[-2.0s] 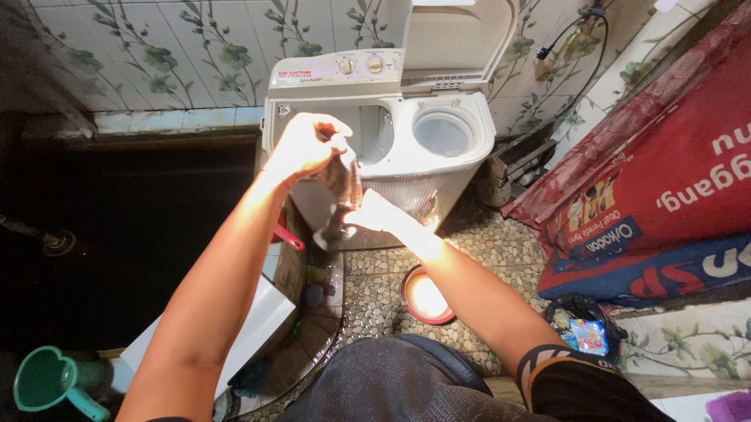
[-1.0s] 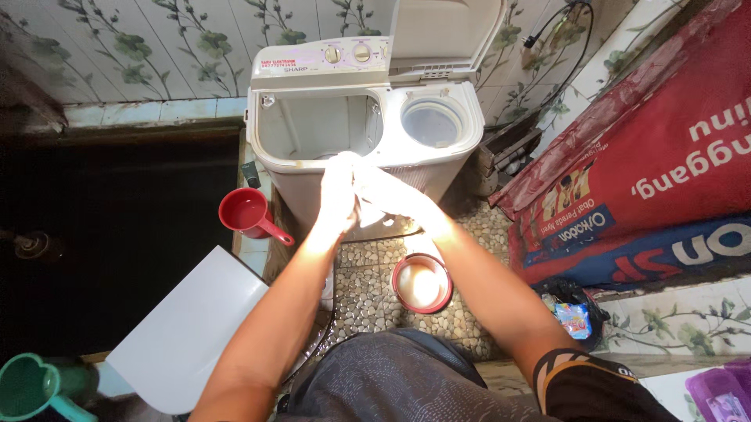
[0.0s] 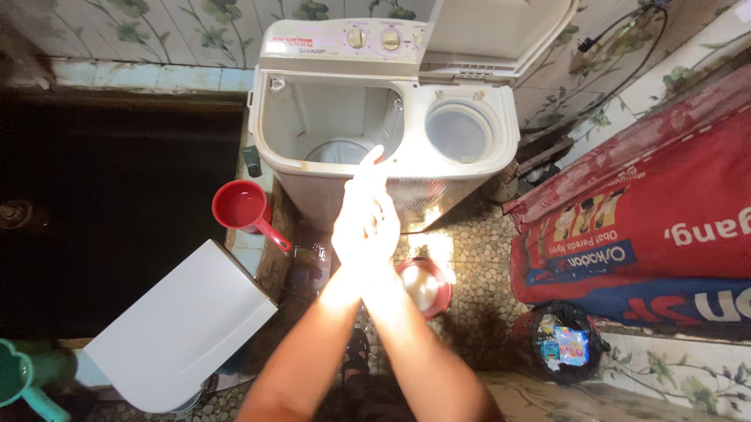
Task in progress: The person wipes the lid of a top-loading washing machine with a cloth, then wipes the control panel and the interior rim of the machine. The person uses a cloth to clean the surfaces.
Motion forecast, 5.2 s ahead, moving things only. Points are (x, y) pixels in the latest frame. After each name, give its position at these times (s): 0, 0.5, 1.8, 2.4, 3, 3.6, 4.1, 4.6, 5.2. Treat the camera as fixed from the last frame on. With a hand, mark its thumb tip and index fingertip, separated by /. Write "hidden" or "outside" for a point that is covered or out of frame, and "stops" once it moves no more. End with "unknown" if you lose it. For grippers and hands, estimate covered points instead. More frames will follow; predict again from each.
grey checked cloth: (372, 219) (391, 203) (382, 211) (404, 211) (419, 220) (403, 212) (412, 192) (397, 137) (358, 67)
left hand: (394, 193)/(389, 178) (395, 212)/(394, 212) (394, 195)/(383, 188) (399, 219)/(396, 216) (425, 211)/(420, 214) (404, 214)/(402, 225) (410, 193)/(412, 182) (381, 119)/(382, 116) (349, 42)/(350, 32)
right hand: (357, 207)/(343, 206) (390, 209)/(393, 198) (381, 209)/(366, 205) (410, 214)/(406, 208) (405, 191)/(401, 180) (406, 209)/(399, 190) (415, 181)/(413, 176) (419, 131)/(414, 128) (382, 43)/(375, 43)

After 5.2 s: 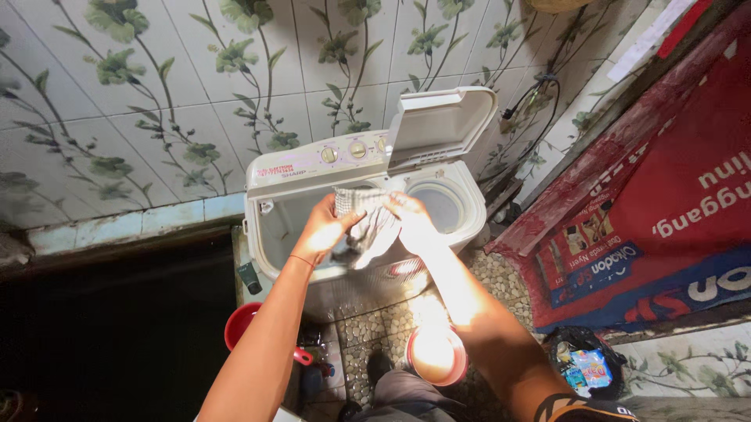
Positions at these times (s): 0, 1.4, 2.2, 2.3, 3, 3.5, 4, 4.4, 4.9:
grey checked cloth: (370, 225) (446, 102) (448, 87) (476, 89) (482, 89) (463, 88) (481, 115) (482, 89) (423, 100)
white spin-tub lid: (439, 124) (444, 129) (432, 127) (432, 126) (434, 127) (428, 130) (424, 127) (425, 124) (434, 126)
left hand: (361, 211)/(357, 199) (406, 107)/(405, 98) (406, 100)/(400, 86) (406, 99)/(400, 85) (410, 101)/(404, 87) (409, 102)/(402, 88) (408, 102)/(401, 88) stops
right hand: (386, 201)/(379, 200) (417, 112)/(414, 93) (470, 100)/(459, 89) (487, 89)/(478, 77) (495, 84)/(490, 89) (480, 72)/(474, 77) (480, 106)/(481, 121) (482, 94)/(473, 90) (413, 114)/(412, 104)

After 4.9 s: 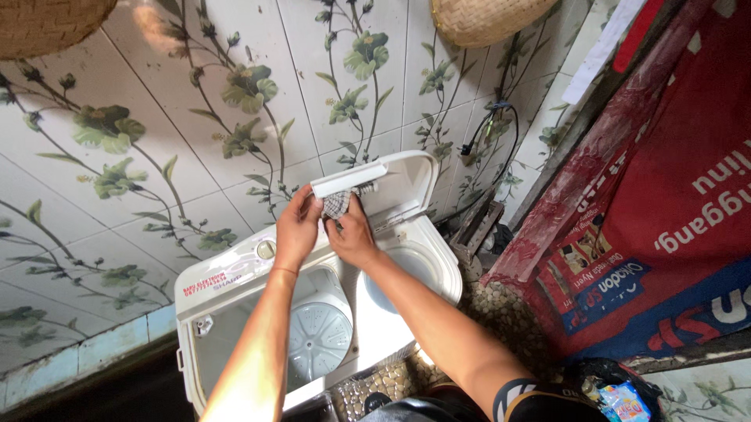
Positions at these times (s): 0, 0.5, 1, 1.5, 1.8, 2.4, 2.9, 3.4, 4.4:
grey checked cloth: (340, 202) (415, 178) (355, 232) (353, 221) (347, 237) (396, 226) (363, 252) (400, 211) (392, 211)
left hand: (319, 202)/(312, 188) (320, 199)/(317, 192) (316, 202)/(315, 195) (314, 197)/(316, 192) (316, 199)/(318, 196) stops
right hand: (331, 222)/(328, 210) (402, 182)/(423, 170) (354, 232)/(353, 221) (345, 224)/(338, 209) (351, 245)/(342, 237) (376, 245)/(386, 222) (372, 243)/(365, 233) (417, 190)/(422, 186) (408, 183)/(410, 177)

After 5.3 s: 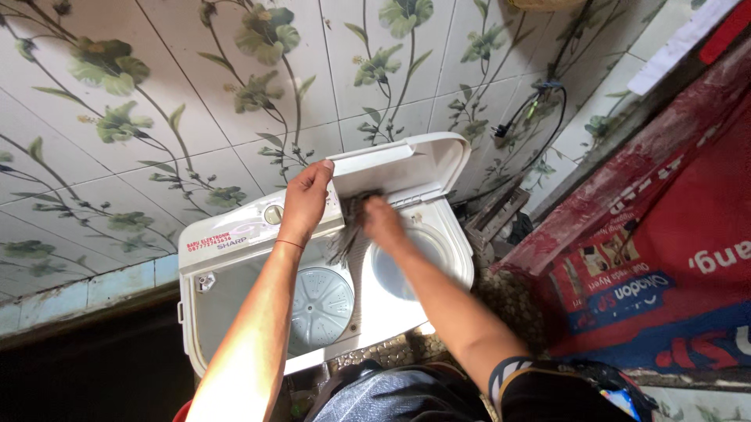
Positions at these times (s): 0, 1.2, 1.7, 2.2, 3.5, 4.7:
grey checked cloth: (354, 219) (404, 227) (400, 226) (410, 218) (361, 226) (353, 232)
right hand: (367, 216)/(366, 203) (422, 198)/(437, 192) (417, 196)/(430, 194) (418, 201)/(420, 202) (360, 226)/(357, 223) (359, 223)/(354, 226)

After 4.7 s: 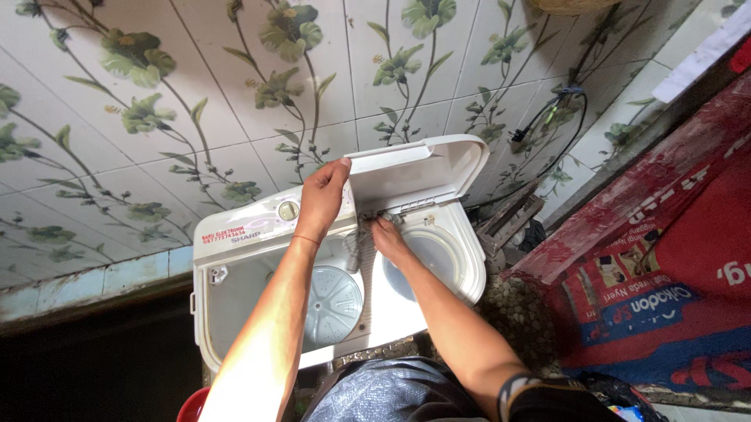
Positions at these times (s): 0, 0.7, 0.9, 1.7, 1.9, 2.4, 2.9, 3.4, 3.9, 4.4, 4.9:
grey checked cloth: (364, 232) (383, 210) (379, 219) (374, 235) (383, 232) (378, 238) (419, 282) (411, 221) (382, 290) (453, 264) (421, 283)
white spin-tub lid: (413, 172) (418, 173) (416, 174) (416, 177) (413, 176) (417, 179) (414, 179) (414, 178) (421, 182) (420, 190) (425, 203)
left hand: (345, 163)/(352, 168) (349, 164)/(355, 169) (348, 165)/(353, 170) (349, 167)/(355, 177) (350, 170)/(355, 179) (350, 169)/(355, 181) (349, 169)/(357, 176) (351, 172)/(356, 180) (356, 174)/(362, 182) (366, 186)/(369, 185) (371, 200)/(370, 192)
right hand: (371, 223)/(365, 226) (374, 225)/(368, 213) (366, 240)/(367, 234) (375, 222)/(383, 218) (387, 235)/(396, 224) (369, 251)/(385, 232) (418, 302)/(424, 285) (383, 251)/(403, 227) (378, 316)/(370, 291) (420, 283)/(442, 265) (425, 301)/(429, 284)

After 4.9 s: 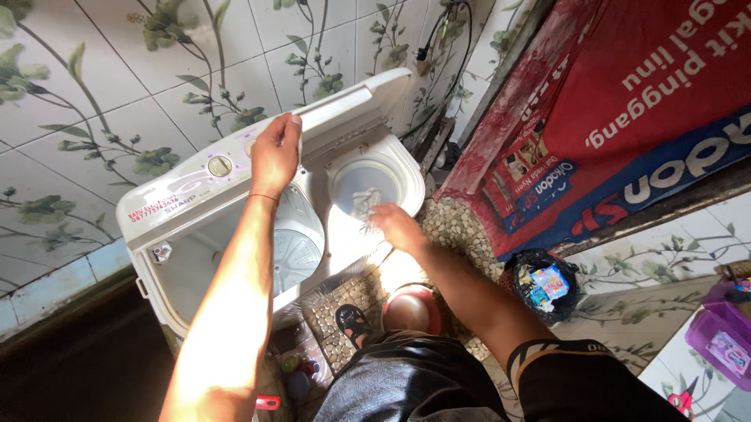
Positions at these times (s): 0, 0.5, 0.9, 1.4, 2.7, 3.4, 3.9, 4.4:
grey checked cloth: (367, 207) (411, 107) (347, 187) (373, 167) (354, 201) (329, 189) (287, 169) (341, 192)
white spin-tub lid: (350, 113) (363, 129) (358, 137) (364, 142) (366, 167) (356, 173) stops
left hand: (296, 119)/(293, 116) (314, 160)/(307, 146) (314, 171)/(306, 158) (322, 172)/(321, 176) (340, 232)/(330, 212) (320, 236)/(329, 230) (292, 236)/(323, 229) (304, 230)/(328, 232)
right hand: (376, 221)/(376, 207) (401, 108)/(404, 107) (387, 152)/(365, 151) (386, 164)/(381, 156) (357, 202)/(350, 198) (341, 219)/(330, 199) (293, 191)/(287, 180) (349, 211)/(339, 199)

